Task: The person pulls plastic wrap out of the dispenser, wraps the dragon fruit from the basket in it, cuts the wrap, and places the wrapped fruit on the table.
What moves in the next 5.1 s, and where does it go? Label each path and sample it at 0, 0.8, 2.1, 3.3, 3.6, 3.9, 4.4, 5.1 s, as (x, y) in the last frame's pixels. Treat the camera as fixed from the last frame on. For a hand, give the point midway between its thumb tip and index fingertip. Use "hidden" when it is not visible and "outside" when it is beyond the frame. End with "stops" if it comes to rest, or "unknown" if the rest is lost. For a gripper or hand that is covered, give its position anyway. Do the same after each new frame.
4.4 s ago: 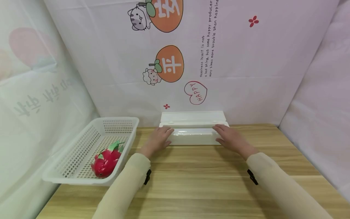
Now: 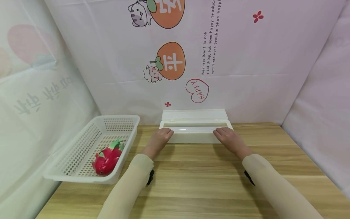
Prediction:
left hand: (174, 133) (174, 132) (173, 134) (171, 136) (171, 137) (170, 138) (169, 140) (167, 144)
right hand: (221, 132) (222, 132) (225, 133) (227, 136) (228, 136) (230, 138) (232, 140) (235, 143)

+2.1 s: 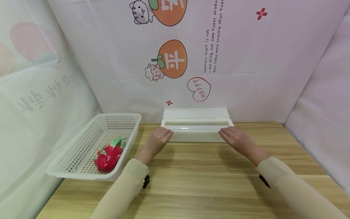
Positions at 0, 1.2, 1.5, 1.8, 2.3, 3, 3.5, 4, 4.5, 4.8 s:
clear plastic wrap: (196, 130) (197, 130) (197, 130) (197, 131) (197, 133) (197, 134) (198, 135) (198, 136) (199, 138) (199, 141)
left hand: (174, 132) (172, 134) (172, 135) (172, 136) (170, 139) (168, 142) (168, 145) (166, 148) (164, 150) (165, 154)
right hand: (226, 132) (229, 135) (230, 136) (231, 137) (234, 139) (237, 142) (240, 143) (244, 146) (248, 152) (248, 156)

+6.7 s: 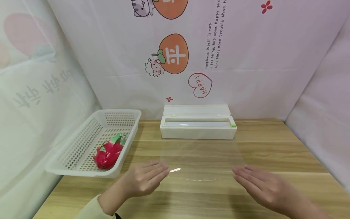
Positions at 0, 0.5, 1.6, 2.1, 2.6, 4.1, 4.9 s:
clear plastic wrap: (201, 152) (201, 156) (200, 159) (200, 160) (199, 161) stops
left hand: (168, 175) (172, 183) (173, 192) (172, 195) (172, 195) (171, 198) (171, 198)
right hand: (245, 176) (244, 188) (235, 202) (236, 199) (233, 201) (234, 204) (236, 203)

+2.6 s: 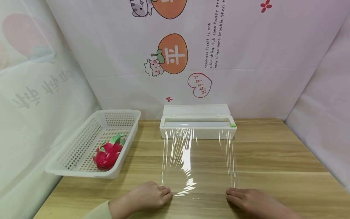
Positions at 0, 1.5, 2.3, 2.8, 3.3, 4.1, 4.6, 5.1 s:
left hand: (171, 196) (171, 198) (171, 199) (170, 198) (169, 198) (166, 188) (151, 168) (130, 147)
right hand: (233, 201) (233, 204) (236, 203) (235, 181) (230, 177) (230, 179) stops

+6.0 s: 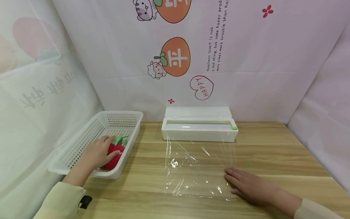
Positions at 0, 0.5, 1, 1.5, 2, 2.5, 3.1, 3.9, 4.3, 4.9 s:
red dragon fruit with green leaves: (112, 155) (112, 155) (112, 155) (112, 155) (112, 155) (112, 151) (109, 139) (107, 133) (111, 132) (125, 129)
left hand: (120, 145) (121, 147) (121, 147) (122, 148) (122, 149) (120, 148) (117, 140) (117, 136) (120, 134) (133, 132)

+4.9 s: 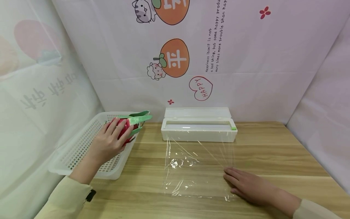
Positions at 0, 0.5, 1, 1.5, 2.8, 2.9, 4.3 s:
red dragon fruit with green leaves: (124, 130) (139, 132) (158, 140) (175, 146) (193, 158) (193, 158) (193, 154)
left hand: (132, 132) (147, 137) (167, 147) (182, 153) (200, 163) (200, 162) (200, 158)

